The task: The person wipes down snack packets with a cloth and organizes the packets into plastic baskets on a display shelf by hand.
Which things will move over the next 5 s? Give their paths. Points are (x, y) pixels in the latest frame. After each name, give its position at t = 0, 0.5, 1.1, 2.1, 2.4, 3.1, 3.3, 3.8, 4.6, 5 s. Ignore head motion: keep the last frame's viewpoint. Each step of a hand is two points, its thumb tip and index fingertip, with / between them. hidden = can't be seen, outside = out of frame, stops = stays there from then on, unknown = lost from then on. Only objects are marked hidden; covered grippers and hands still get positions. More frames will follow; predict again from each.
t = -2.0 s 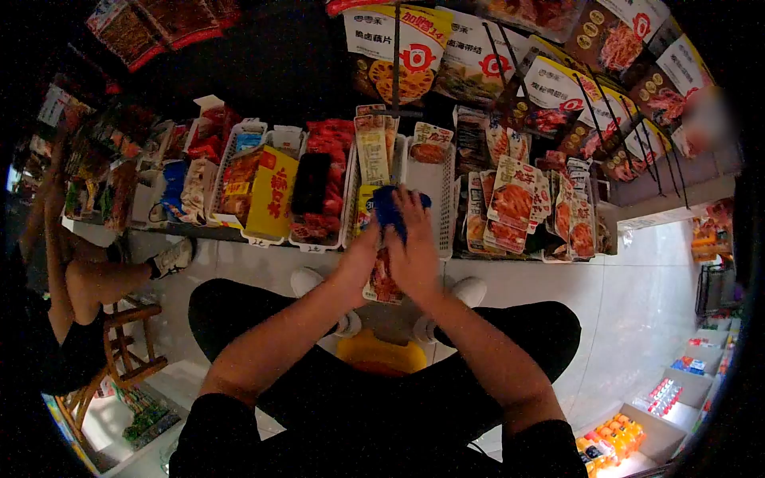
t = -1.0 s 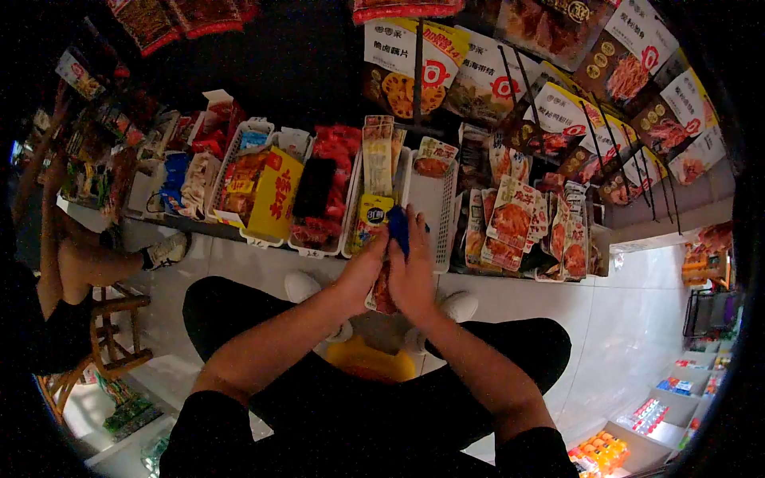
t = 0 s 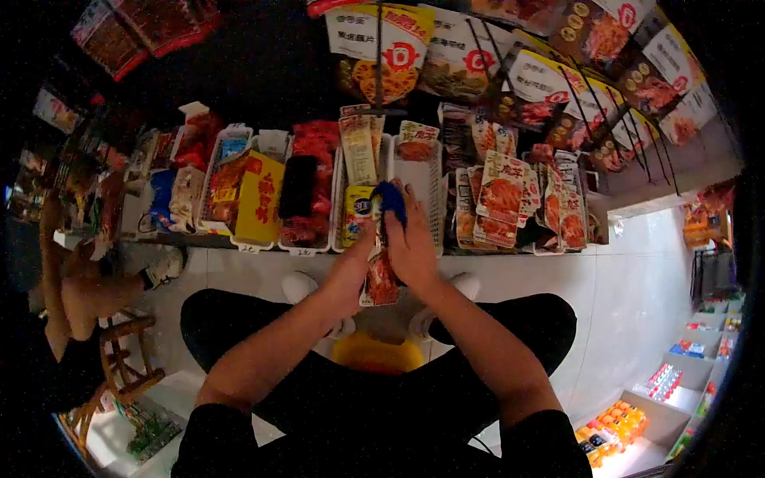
blue cloth: (390, 202) (385, 204) (379, 226) (386, 205) (358, 235) (375, 254) (415, 230) (372, 235) (388, 214) (389, 215)
white and orange konjac snack packet: (380, 263) (370, 263) (360, 264) (372, 246) (354, 194) (327, 200) (338, 206) (367, 186) (362, 270) (372, 270)
left hand: (370, 220)/(387, 232) (358, 218)/(389, 219) (356, 216)/(383, 217) (354, 218)/(384, 224) (324, 199)/(367, 203) (301, 184)/(337, 185) (326, 188)/(342, 187) (344, 212)/(366, 202) (354, 232)/(379, 233) (367, 229)/(400, 227)
right hand: (391, 214)/(400, 182) (376, 233)/(386, 197) (365, 252)/(373, 216) (385, 224)/(396, 187) (350, 281)/(347, 241) (396, 241)/(393, 236) (441, 212)/(422, 207) (366, 254)/(372, 230) (368, 250)/(381, 205) (384, 229)/(397, 192)

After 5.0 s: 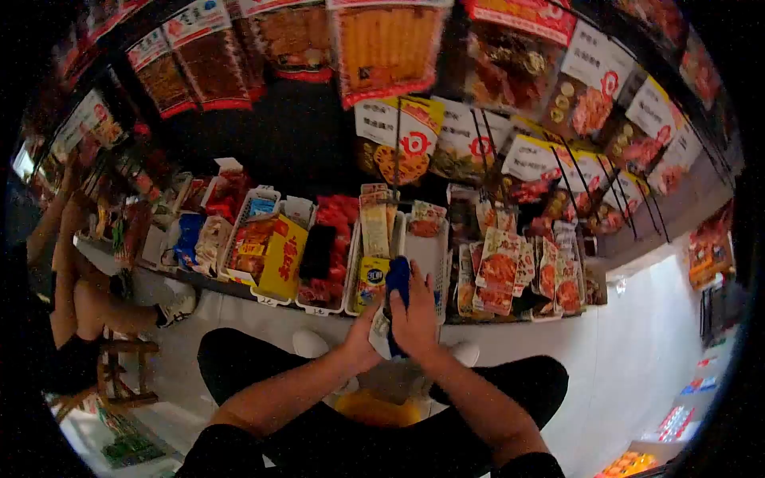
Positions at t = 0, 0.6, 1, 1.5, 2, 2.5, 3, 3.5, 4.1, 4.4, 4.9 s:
blue cloth: (398, 282) (384, 286) (410, 286) (401, 281) (382, 286) (392, 266) (400, 246) (405, 253) (404, 275) (382, 341) (399, 294)
white and orange konjac snack packet: (380, 327) (371, 327) (386, 316) (388, 319) (395, 312) (407, 299) hidden hidden hidden hidden hidden
left hand: (378, 293)/(407, 293) (365, 290)/(389, 290) (378, 290)/(398, 292) (374, 294)/(398, 295) (386, 290)/(408, 295) (383, 275)/(404, 277) (366, 262)/(377, 258) (371, 269)/(385, 257) unknown
right hand: (393, 293)/(405, 264) (371, 317)/(385, 285) (402, 292)/(413, 278) (395, 293)/(411, 276) (380, 294)/(386, 266) (395, 280)/(407, 263) (392, 270)/(403, 254) (404, 265)/(402, 265) (397, 286)/(407, 270) (381, 333)/(397, 317) (395, 318)/(395, 300)

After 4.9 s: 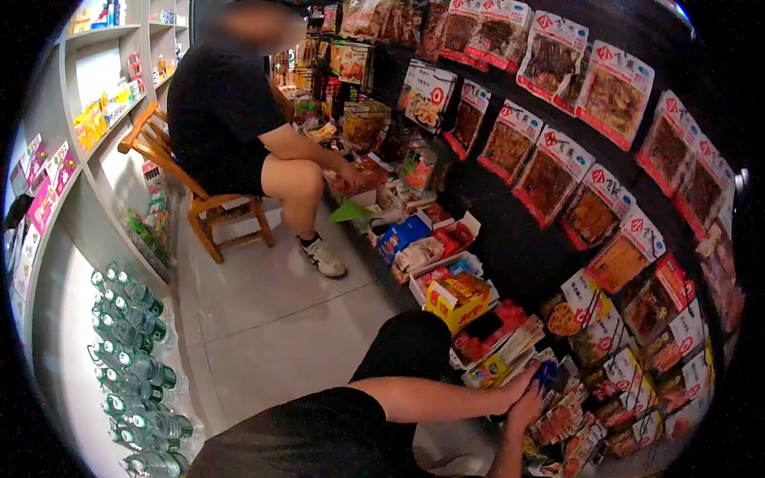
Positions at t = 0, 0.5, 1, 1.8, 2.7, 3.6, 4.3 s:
blue cloth: (544, 375) (527, 382) (520, 387) (525, 378) (545, 386) (531, 371) (523, 372)
white and orange konjac snack packet: hidden hidden (528, 370) hidden (521, 402) (508, 386) hidden
left hand: (535, 363)/(535, 363) (529, 362)/(539, 375) (520, 372)/(529, 385) (523, 371)/(523, 382) (538, 381)/(545, 389) (518, 367)/(524, 373) (521, 359)/(526, 369)
right hand: (536, 384)/(533, 379) (527, 382)/(530, 377) (513, 390)/(520, 385) (524, 382)/(523, 376) (549, 385)/(553, 380) (527, 377)/(534, 370) (517, 381)/(512, 380)

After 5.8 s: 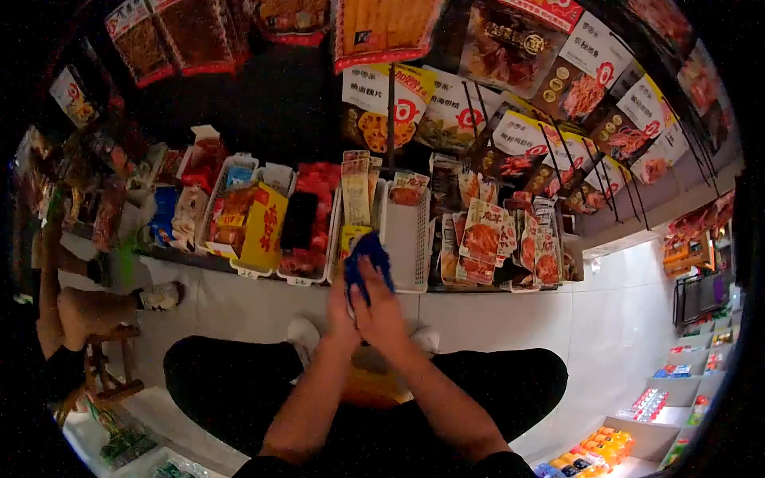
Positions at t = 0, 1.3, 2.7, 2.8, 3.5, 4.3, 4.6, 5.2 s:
blue cloth: (368, 262) (367, 139) (380, 136) stops
white and orange konjac snack packet: hidden (343, 270) (417, 267) (415, 268) (401, 260) (396, 264) stops
left hand: (337, 269)/(358, 253) (310, 258)/(341, 239) (403, 282)/(384, 271) (408, 286)/(390, 273) (384, 300)/(364, 285) (376, 301)/(359, 296) (378, 305)/(358, 296) (377, 297)/(355, 285)
right hand: (354, 289)/(362, 262) (343, 149)/(351, 127) (440, 262)/(442, 259) (443, 261)/(446, 257) (409, 293)/(414, 281) (395, 312)/(423, 313) (394, 303)/(408, 303) (392, 309)/(417, 305)

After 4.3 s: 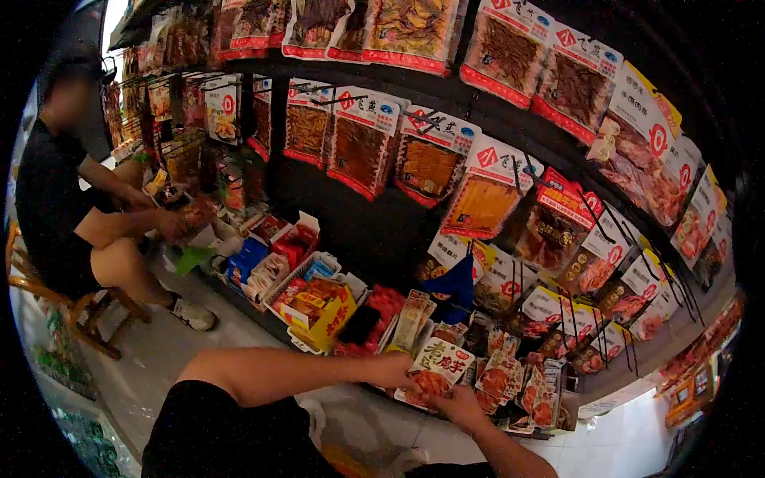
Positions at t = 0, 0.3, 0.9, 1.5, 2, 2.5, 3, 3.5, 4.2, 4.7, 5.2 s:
left hand: (415, 390)/(402, 385) (415, 393)/(400, 385) (415, 389)/(400, 378) (414, 391)/(401, 378) (416, 390)/(408, 380) (414, 387)/(405, 375) (414, 387)/(408, 380) (413, 388)/(412, 371) (412, 383)/(415, 366) (417, 379)/(408, 367) (416, 377)/(406, 370)
right hand: (426, 400)/(444, 408) (426, 396)/(434, 401) (426, 396)/(442, 400) (429, 396)/(432, 391) (430, 395)/(437, 386) (429, 397)/(436, 386) (427, 396)/(434, 384) (425, 378)/(430, 375) (421, 367)/(426, 363) (427, 367)/(432, 362) (421, 362)/(427, 356)

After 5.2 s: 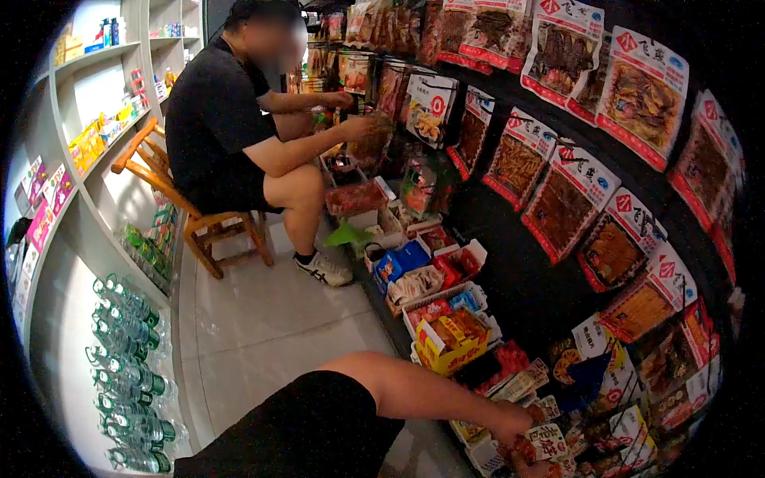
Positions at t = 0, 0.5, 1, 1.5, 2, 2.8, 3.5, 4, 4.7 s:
white and orange konjac snack packet: (539, 445) (541, 445) (539, 443) (516, 453) (528, 443) (549, 409) (544, 407) (545, 407) (566, 427)
left hand: (504, 443)/(501, 433) (516, 448)/(525, 430) (514, 457)/(525, 437) (510, 451)/(516, 442) (516, 438)/(517, 427) (525, 425)/(535, 420) (525, 425)/(535, 419) (527, 425)/(538, 420) (527, 456)/(528, 451)
right hand: (522, 434)/(526, 430) (523, 433)/(528, 428) (530, 445)/(536, 439) (529, 462)/(538, 452) (542, 447)/(547, 441) (553, 415)/(557, 411) (550, 413)/(554, 409) (553, 412)/(557, 408) (536, 464)/(537, 458)

